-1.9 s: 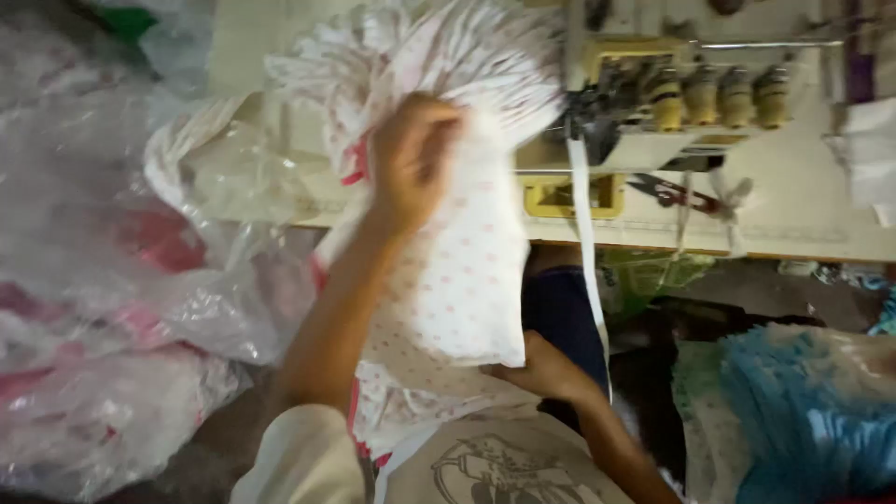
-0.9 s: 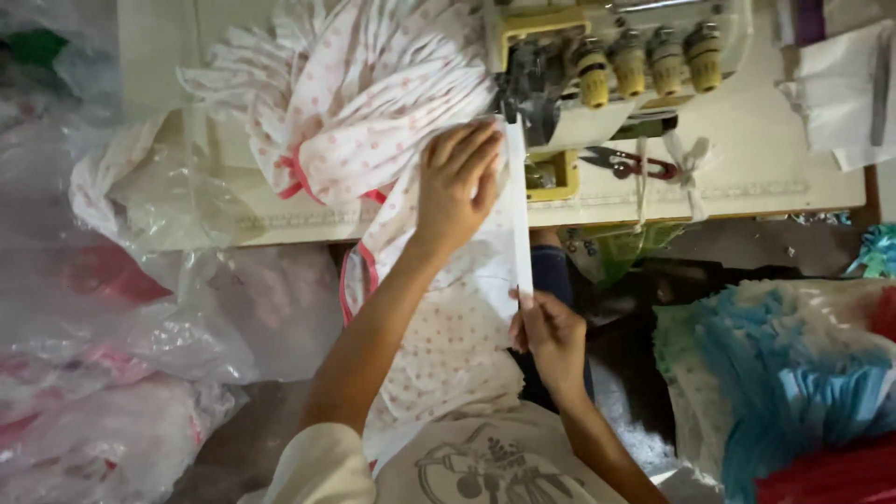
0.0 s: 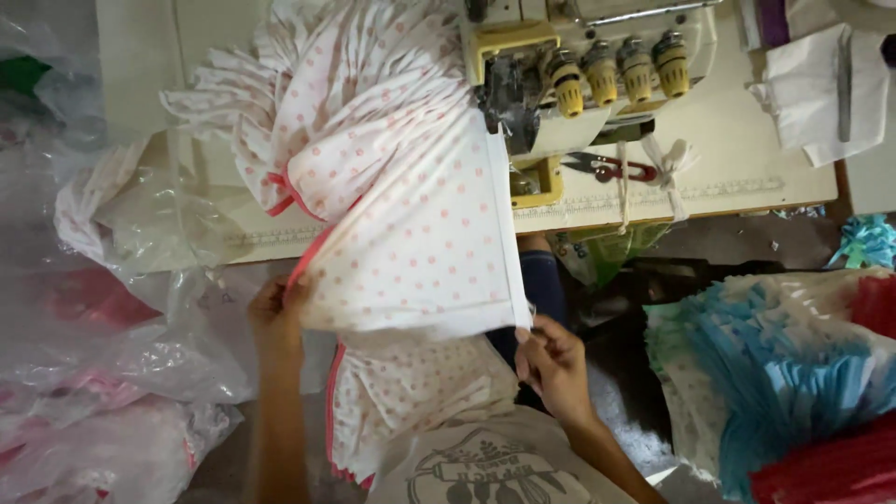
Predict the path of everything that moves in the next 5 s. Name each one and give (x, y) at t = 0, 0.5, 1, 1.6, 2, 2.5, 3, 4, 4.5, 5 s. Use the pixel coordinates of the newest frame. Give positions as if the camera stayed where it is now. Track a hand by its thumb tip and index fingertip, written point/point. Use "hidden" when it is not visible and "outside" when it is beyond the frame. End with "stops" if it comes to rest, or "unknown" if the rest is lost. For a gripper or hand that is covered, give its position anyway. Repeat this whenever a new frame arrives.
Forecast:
white elastic strip: (507, 231) (511, 166) (510, 229) (504, 223) (500, 189) (493, 154) (538, 249) (516, 220) (516, 220) (543, 241)
pink-dotted white garment piece: (420, 238) (387, 192) (395, 174) (422, 232) (397, 198) (357, 134) (327, 132) (319, 166) stops
pink-dotted white garment piece: hidden hidden hidden hidden hidden hidden hidden (426, 336) (426, 243) (429, 278)
bunch of gathered pink-trimmed garments: (322, 105) (322, 105) (322, 105) (322, 105) (322, 105) (322, 105) (196, 127) (205, 146) stops
left hand: (306, 277)/(304, 286) (243, 153)/(239, 168) (317, 267)/(300, 270) (322, 311)/(329, 320) (284, 224)/(283, 235) (256, 124)/(253, 135) (260, 139)/(216, 121) (432, 266)/(438, 258) (411, 118)/(421, 121) (469, 173)/(477, 151)
right hand: (520, 330)/(511, 322) (499, 207)/(495, 197) (525, 331)/(520, 322) (518, 332)/(511, 330) (510, 263)/(510, 250) (503, 200)/(502, 198) (592, 388)/(594, 393) (468, 323)/(480, 288) (472, 353)/(474, 355) (546, 179)/(524, 176)

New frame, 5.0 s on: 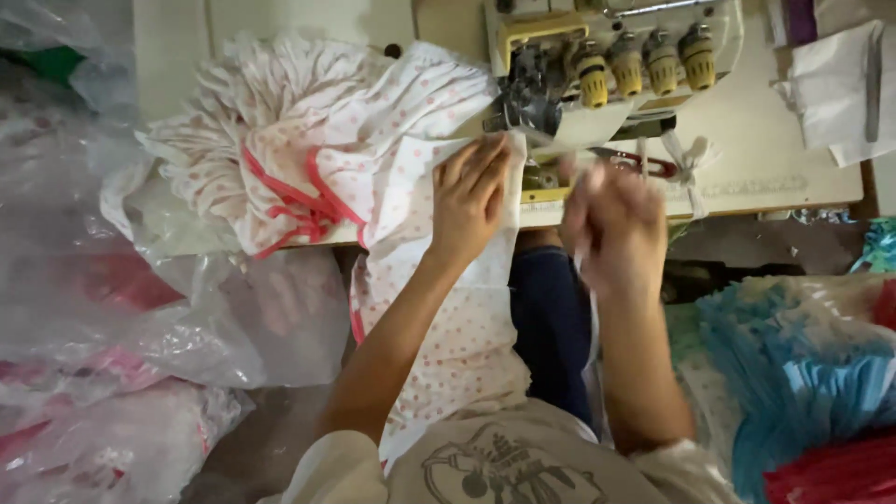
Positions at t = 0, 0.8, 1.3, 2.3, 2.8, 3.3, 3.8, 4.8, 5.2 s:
white elastic strip: (577, 238) (516, 209) (528, 206) (527, 207) (529, 223) (525, 163) (531, 209) (538, 215) (538, 215)
pink-dotted white garment piece: (455, 273) (448, 208) (440, 217) (428, 165) (445, 218) (414, 160) (398, 93) (345, 88) (345, 88)
left hand: (503, 170)/(513, 149) (395, 264)/(378, 263) (324, 258)/(320, 266) (385, 269)/(372, 245) (357, 294)/(353, 302) (300, 184)/(295, 197) (394, 169)/(392, 159) (458, 269)/(460, 262) (453, 258)/(455, 255)
right hand: (582, 177)/(560, 174) (510, 297)/(503, 292) (534, 302)/(530, 285) (539, 293)/(543, 273) (535, 319)/(523, 310) (532, 211)/(524, 200) (545, 300)/(534, 302) (487, 320)/(504, 283) (523, 325)/(528, 308)

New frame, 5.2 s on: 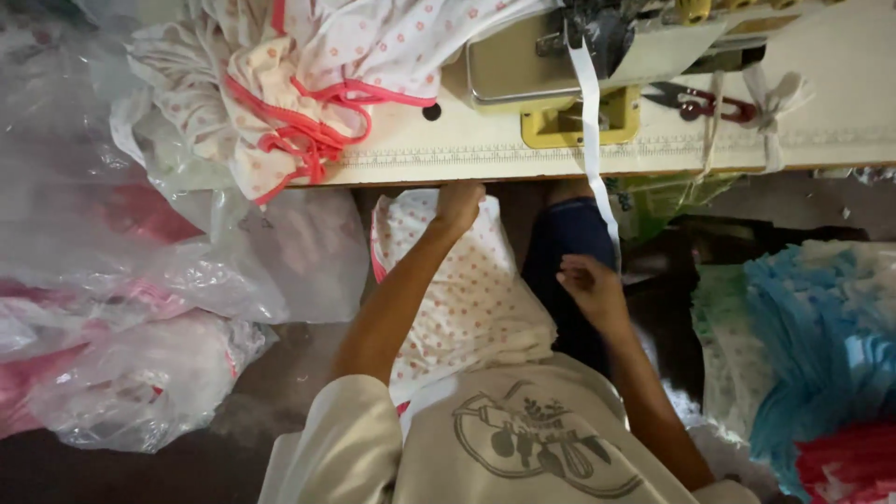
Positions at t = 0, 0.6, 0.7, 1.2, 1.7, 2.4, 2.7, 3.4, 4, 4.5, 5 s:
white elastic strip: (592, 154) (592, 154) (592, 154) (601, 123) (557, 178) (572, 159) (577, 119) (565, 155) (575, 153) (575, 80) (578, 148)
pink-dotted white garment piece: (462, 287) (469, 178) (491, 186) (454, 169) (473, 150) (473, 164) (443, 126) (449, 89) (471, 139) (457, 40) outside
left hand: (478, 201)/(479, 198) (486, 36)/(501, 29) (519, 50)/(520, 45) (554, 93)/(566, 61) (418, 193)/(397, 195) (341, 219)/(340, 228) (311, 126)/(304, 138) (397, 198)/(382, 182) (352, 223)/(353, 233) (303, 89)/(299, 105) (418, 62)/(401, 46)
right hand: (551, 275)/(557, 257) (507, 312)/(513, 315) (536, 277)/(535, 266) (598, 177)/(580, 179) (546, 298)/(543, 286) (571, 277)/(559, 269) (575, 200)/(569, 187) (565, 255)/(568, 235) (573, 257)/(566, 246) (577, 117)/(584, 104) (581, 251)/(573, 250)

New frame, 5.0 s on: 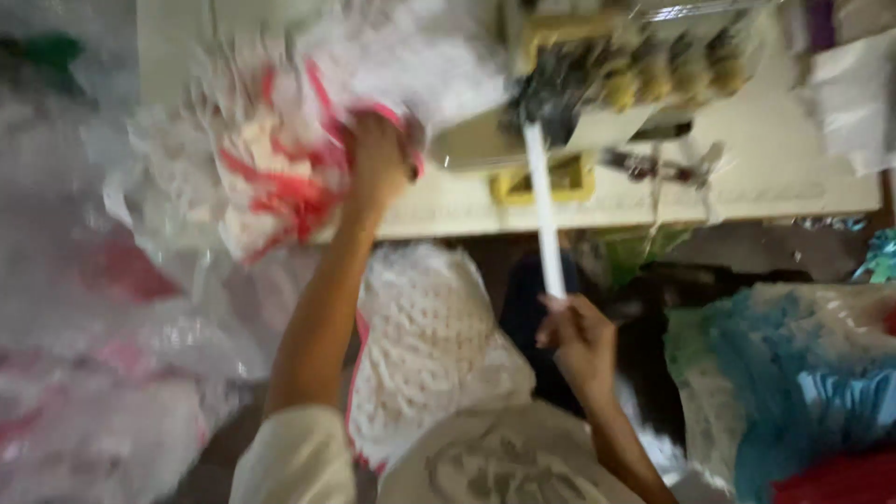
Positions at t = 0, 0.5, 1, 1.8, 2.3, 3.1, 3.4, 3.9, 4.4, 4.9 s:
white elastic strip: (545, 210) (557, 226) (557, 226) (585, 260) (534, 227) (540, 230) (544, 204) (536, 168) (544, 204) (527, 197)
pink-dotted white garment piece: (413, 70) (418, 90) (418, 90) (418, 90) (418, 90) (418, 90) hidden hidden hidden hidden
pink-dotted white garment piece: hidden (446, 346) (448, 347) (469, 287) (496, 240) (480, 241) (483, 208) (493, 174) (453, 181) (460, 182)
left hand: (401, 135)/(385, 122) (463, 264)/(464, 265) (455, 264)/(458, 263) (518, 176)/(529, 155) (504, 180)/(513, 149) (358, 295)/(353, 297) (339, 239)/(332, 244) (286, 164)/(263, 134) (408, 245)/(401, 253) (384, 265)/(374, 271)
right hand: (553, 303)/(546, 302) (603, 348)/(615, 332) (482, 342)/(490, 307) (587, 175)/(579, 183) (539, 328)/(527, 324) (543, 340)/(536, 332) (548, 282)/(545, 265) (544, 213)/(540, 199) (559, 277)/(538, 293) (525, 269)/(519, 276)

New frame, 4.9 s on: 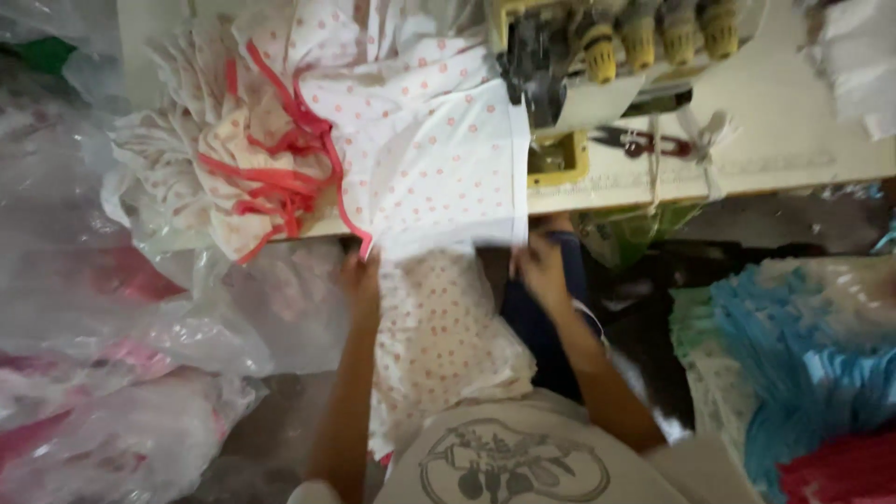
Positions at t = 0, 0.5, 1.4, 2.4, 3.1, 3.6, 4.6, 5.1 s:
white elastic strip: (519, 175) (529, 183) (552, 213) (546, 193) (544, 179) (523, 188) (533, 207) (522, 151)
pink-dotted white garment piece: (434, 161) (400, 189) (364, 52) (321, 64) (321, 64) (321, 64) (321, 64) hidden
pink-dotted white garment piece: hidden hidden hidden (441, 331) (435, 225) (418, 191) (449, 216) (411, 157)
left hand: (379, 252)/(370, 257) (312, 214)/(307, 225) (367, 120)/(362, 103) (464, 265)/(472, 255) (480, 126)/(486, 115) (501, 141)/(507, 111) (336, 264)/(339, 274) (288, 137)/(279, 149)
right hand: (520, 249)/(514, 256) (533, 259)/(524, 250) (574, 333)/(567, 330) (525, 314)/(534, 301) (541, 208)/(549, 187) (526, 276)/(513, 274) (544, 318)/(533, 306) (529, 200)/(522, 188)

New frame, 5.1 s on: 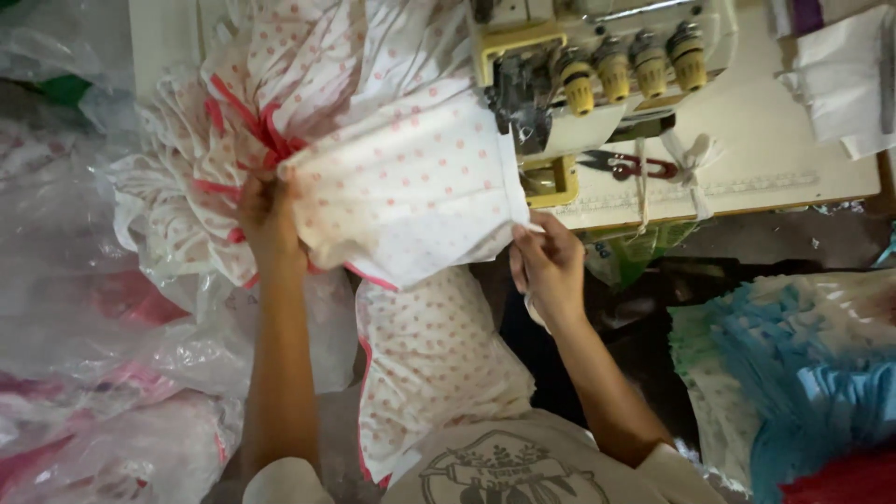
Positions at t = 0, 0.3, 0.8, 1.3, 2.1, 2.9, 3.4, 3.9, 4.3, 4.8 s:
white elastic strip: (512, 182) (514, 192) (517, 197) (518, 228) (499, 172) (571, 234) (505, 263) (528, 234) (528, 234) (550, 262)
pink-dotted white garment piece: (406, 189) (413, 172) (435, 184) (437, 240) (370, 151) (379, 172) stops
pink-dotted white garment piece: hidden hidden hidden hidden hidden hidden (431, 356) (436, 354) (404, 271) (411, 247)
bunch of gathered pink-trimmed garments: (196, 168) (196, 168) (196, 168) (196, 168) (196, 168) (37, 282) (144, 231) stops
left hand: (290, 172)/(282, 183) (252, 134)/(242, 127) (414, 268)/(388, 251) (342, 303)/(340, 312) (275, 164)/(271, 173) (45, 267)/outside (433, 281)/(442, 280) (450, 281)/(453, 281) (348, 161)/(356, 157) (487, 188)/(494, 166)
right hand: (518, 229)/(512, 218) (520, 254)/(513, 255) (518, 262)/(523, 255) (532, 323)/(530, 311) (518, 209)/(521, 200) (605, 347)/(608, 362) (626, 377)/(608, 373) (489, 336)/(503, 315) (470, 391)/(466, 376) (551, 186)/(540, 188)

